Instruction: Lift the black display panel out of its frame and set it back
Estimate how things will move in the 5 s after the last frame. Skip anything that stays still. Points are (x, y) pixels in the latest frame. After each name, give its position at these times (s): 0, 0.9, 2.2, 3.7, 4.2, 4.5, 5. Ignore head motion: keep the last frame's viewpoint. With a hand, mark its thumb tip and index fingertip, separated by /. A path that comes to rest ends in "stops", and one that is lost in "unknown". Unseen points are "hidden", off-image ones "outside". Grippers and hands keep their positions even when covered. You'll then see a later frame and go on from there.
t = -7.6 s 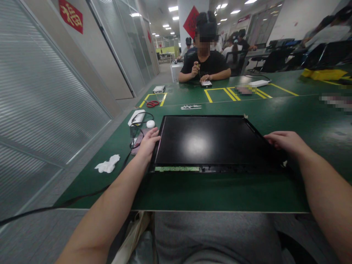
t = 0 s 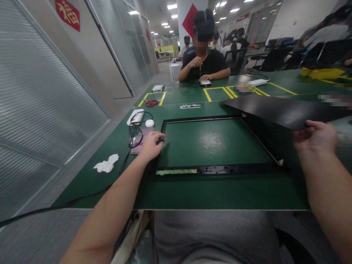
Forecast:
black display panel: (286, 112) (218, 129) (209, 135) (208, 139) stops
left hand: (162, 143)/(166, 137) (159, 131)/(163, 129) (167, 138)/(163, 132) (169, 140)/(163, 131) (169, 141)/(164, 133) stops
right hand: (305, 122)/(318, 126) (278, 127)/(270, 117) (272, 130)/(267, 123) (269, 128)/(264, 127) unknown

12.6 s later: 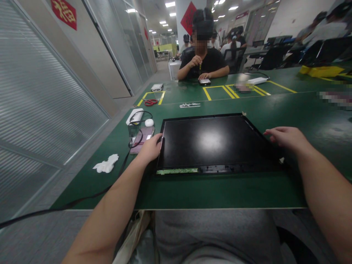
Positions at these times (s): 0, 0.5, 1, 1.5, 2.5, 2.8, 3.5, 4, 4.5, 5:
black display panel: (209, 142) (209, 141) (209, 137) (209, 137) (210, 137) (211, 137) (213, 131) (219, 128) (228, 130) (242, 120)
left hand: (161, 143)/(163, 135) (160, 142)/(164, 133) (160, 136)/(158, 126) (165, 134)/(158, 128) (169, 136)/(168, 133) (172, 139)/(168, 133) (169, 137)/(166, 124) (165, 134)/(162, 125) (165, 135)/(165, 130) (164, 131)/(167, 132)
right hand: (268, 130)/(265, 134) (265, 136)/(266, 138) (266, 135)/(266, 137) (266, 135)/(266, 138) (266, 135)/(266, 138) (265, 135)/(266, 138) (275, 121)/(264, 131) (293, 119)/(271, 121) (294, 121)/(275, 116) unknown

